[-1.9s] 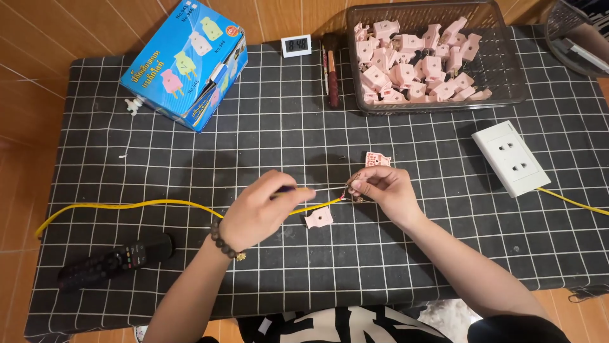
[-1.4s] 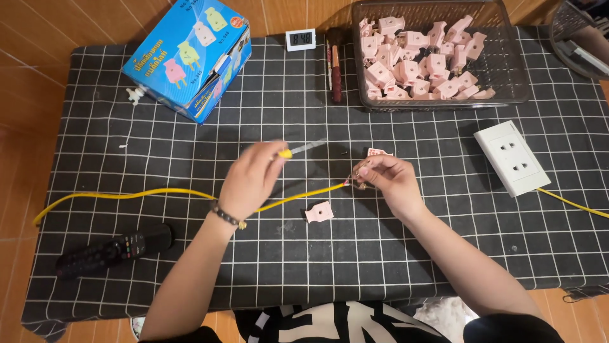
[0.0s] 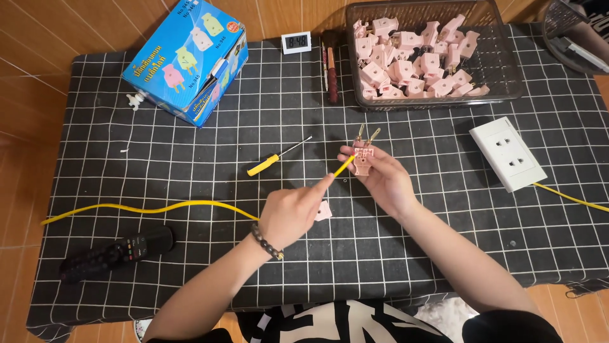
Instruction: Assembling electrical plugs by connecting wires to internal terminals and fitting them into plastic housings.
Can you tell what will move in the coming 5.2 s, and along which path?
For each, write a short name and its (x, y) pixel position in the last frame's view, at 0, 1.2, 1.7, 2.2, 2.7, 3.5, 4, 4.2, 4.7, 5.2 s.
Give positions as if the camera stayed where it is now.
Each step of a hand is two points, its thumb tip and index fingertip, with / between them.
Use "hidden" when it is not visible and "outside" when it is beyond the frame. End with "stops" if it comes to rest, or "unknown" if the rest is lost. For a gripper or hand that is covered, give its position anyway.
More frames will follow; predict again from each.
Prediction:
left hand: (317, 196)/(333, 176) (116, 232)/(68, 204) (159, 246)/(111, 247) (173, 246)/(116, 256) (170, 247)/(116, 253) (157, 249)/(117, 251) (153, 251)/(114, 255) (151, 252)/(113, 259) (145, 255)/(110, 265) (145, 255)/(116, 266)
right hand: (367, 154)/(353, 142) (371, 158)/(362, 141) (373, 156)/(361, 149) (370, 157)/(360, 155) (368, 157)/(356, 152) (366, 159)/(353, 153) stops

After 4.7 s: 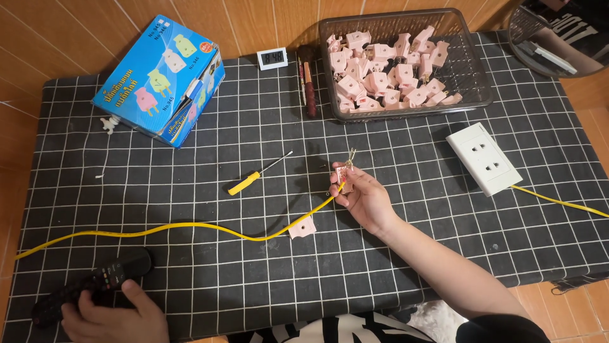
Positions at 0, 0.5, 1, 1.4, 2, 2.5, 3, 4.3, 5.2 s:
pink plug housing base: (344, 177) (344, 179) (343, 179) (343, 178) (343, 179) (342, 179) (346, 177) (338, 171) (314, 213)
yellow cable with metal prongs: (188, 224) (188, 225) (188, 224) (189, 223) (188, 224) (188, 225) (189, 223) (191, 231) (180, 256)
left hand: (124, 283)/(86, 296) (124, 283)/(93, 296) (123, 281)/(94, 295) (124, 279)/(88, 282) (126, 279)/(86, 283) (124, 280)/(84, 290) (123, 283)/(68, 294) (318, 212)/(325, 202) (311, 204)/(317, 198)
right hand: (347, 170)/(333, 165) (347, 171)/(334, 167) (347, 171)/(334, 166) (347, 170)/(334, 166) (346, 172)/(333, 167) (345, 173)/(332, 168) (350, 169)/(335, 165) (344, 174)/(328, 162) (314, 223)/(304, 208)

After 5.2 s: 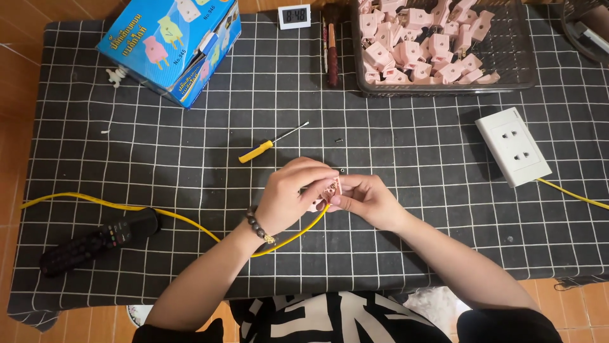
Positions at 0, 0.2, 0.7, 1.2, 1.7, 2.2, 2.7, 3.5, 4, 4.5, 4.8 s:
pink plug housing base: (331, 190) (330, 189) (335, 189) (335, 188) (356, 159) (356, 163) (352, 166) (356, 167) (353, 170) (346, 178) (343, 181)
yellow cable with metal prongs: (190, 222) (190, 221) (190, 221) (190, 221) (191, 196) (193, 200) (191, 199) (189, 206) (190, 209) stops
left hand: (330, 180)/(338, 174) (330, 179)/(335, 169) (331, 182)/(333, 172) (334, 181)/(333, 162) (336, 190)/(338, 181) (334, 194)/(350, 181) (330, 196)/(350, 180) (337, 200)/(357, 182) (341, 191)/(347, 181) (341, 170)/(342, 169) (331, 172)/(334, 173)
right hand: (330, 200)/(320, 184) (328, 195)/(316, 182) (331, 194)/(323, 182) (333, 188)/(324, 187) (363, 152)/(348, 152) (363, 156)/(349, 155) (359, 160)/(346, 153) (365, 161)/(349, 156) (359, 166)/(345, 156) (348, 172)/(335, 163) (344, 175)/(330, 168)

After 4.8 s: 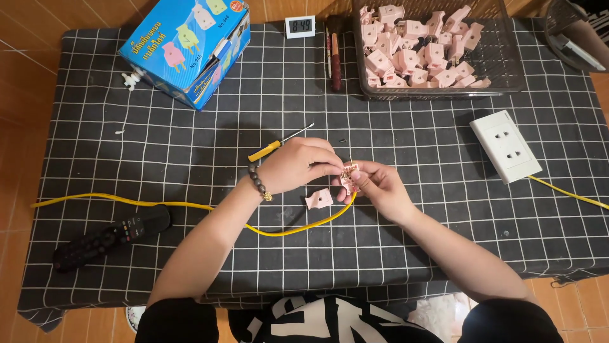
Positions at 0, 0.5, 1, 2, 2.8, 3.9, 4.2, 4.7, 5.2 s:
pink plug housing base: (349, 177) (347, 181) (349, 181) (355, 175) (352, 183) (368, 166) (369, 163) (366, 170) (365, 163)
pink plug housing cover: (319, 199) (319, 199) (319, 199) hidden hidden (319, 187) (321, 171) (364, 167) (363, 160)
left hand: (339, 167)/(341, 168) (331, 170)/(337, 171) (336, 168)/(338, 167) (348, 164)/(347, 149) (346, 168)/(348, 164) (310, 198)/(329, 183) (319, 178)/(328, 159) (366, 184)/(370, 167) (361, 174)/(371, 157)
right hand: (350, 171)/(336, 165) (348, 177)/(334, 171) (347, 181)/(337, 172) (351, 174)/(345, 162) (352, 175)/(341, 164) (365, 163)/(358, 154) (364, 161)/(358, 151) (359, 169)/(357, 150) (373, 179)/(363, 144)

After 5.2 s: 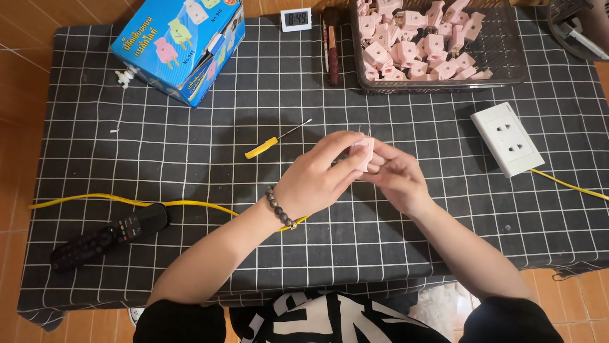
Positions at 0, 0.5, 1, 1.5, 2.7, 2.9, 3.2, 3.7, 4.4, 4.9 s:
pink plug housing base: (364, 157) (364, 162) (361, 161) (374, 168) (370, 165) (366, 173) (372, 159) (374, 160) (328, 150) (322, 143)
pink plug housing cover: (363, 154) (363, 158) (360, 159) (373, 174) (368, 169) (364, 178) (370, 161) (373, 158) (328, 148) (322, 141)
yellow cable with metal prongs: (206, 204) (206, 204) (207, 206) (205, 194) (203, 194) (205, 195) (203, 188) (200, 181) (176, 191) (173, 184)
white power socket with yellow cord: (507, 139) (507, 139) (507, 139) (507, 139) (507, 139) (507, 139) (507, 139) (507, 139) (507, 139) (490, 120)
left hand: (360, 168)/(370, 150) (357, 173)/(368, 157) (355, 175)/(364, 162) (365, 179)/(379, 142) (367, 175)/(371, 131) (366, 180)/(378, 154) (363, 175)/(364, 153) (364, 179)/(362, 180) (323, 136)/(316, 158) (315, 127)/(302, 155)
right hand: (372, 173)/(362, 138) (365, 161)/(356, 143) (365, 160)/(352, 146) (363, 181)/(361, 159) (354, 178)/(352, 154) (360, 188)/(356, 178) (365, 170)/(364, 157) (362, 164)/(366, 157) (432, 124)/(471, 86) (464, 143)/(475, 126)

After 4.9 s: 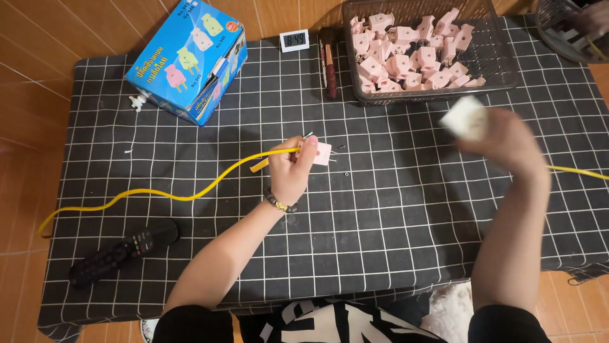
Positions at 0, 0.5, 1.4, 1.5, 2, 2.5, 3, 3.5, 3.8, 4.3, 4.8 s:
pink plug housing base: (320, 154) (328, 163) (336, 162) (335, 161) (350, 169) (353, 170) (356, 171) (357, 174) (370, 169) (371, 179) (367, 177)
pink plug housing cover: (320, 152) (329, 160) (338, 159) (337, 158) (350, 167) (353, 168) (356, 168) (357, 173) (370, 167) (366, 168) (319, 142)
yellow cable with metal prongs: (181, 198) (193, 216) (197, 198) (197, 194) (203, 190) (203, 192) (203, 195) (202, 197) (206, 197) (208, 202) (209, 203)
white power socket with yellow cord: (481, 126) (356, 185) (361, 184) stops
left hand: (313, 140)/(302, 167) (344, 153)/(320, 175) (347, 160)/(325, 176) (345, 159)/(335, 172) (347, 153)/(336, 176) (346, 155)/(347, 177) (351, 168)/(350, 156) (343, 170)/(349, 171) (382, 223)/(373, 221) (358, 179)/(358, 167) (315, 148)/(312, 146)
right hand: (460, 149)/(470, 132) (338, 207)/(353, 152) (398, 233)/(423, 153) (369, 240)/(374, 155) (364, 178)/(359, 166) (369, 170)/(365, 172) (369, 171)/(369, 171) (358, 188)/(356, 159) (373, 177)/(368, 154) (370, 188)/(368, 158) (369, 186)/(366, 158)

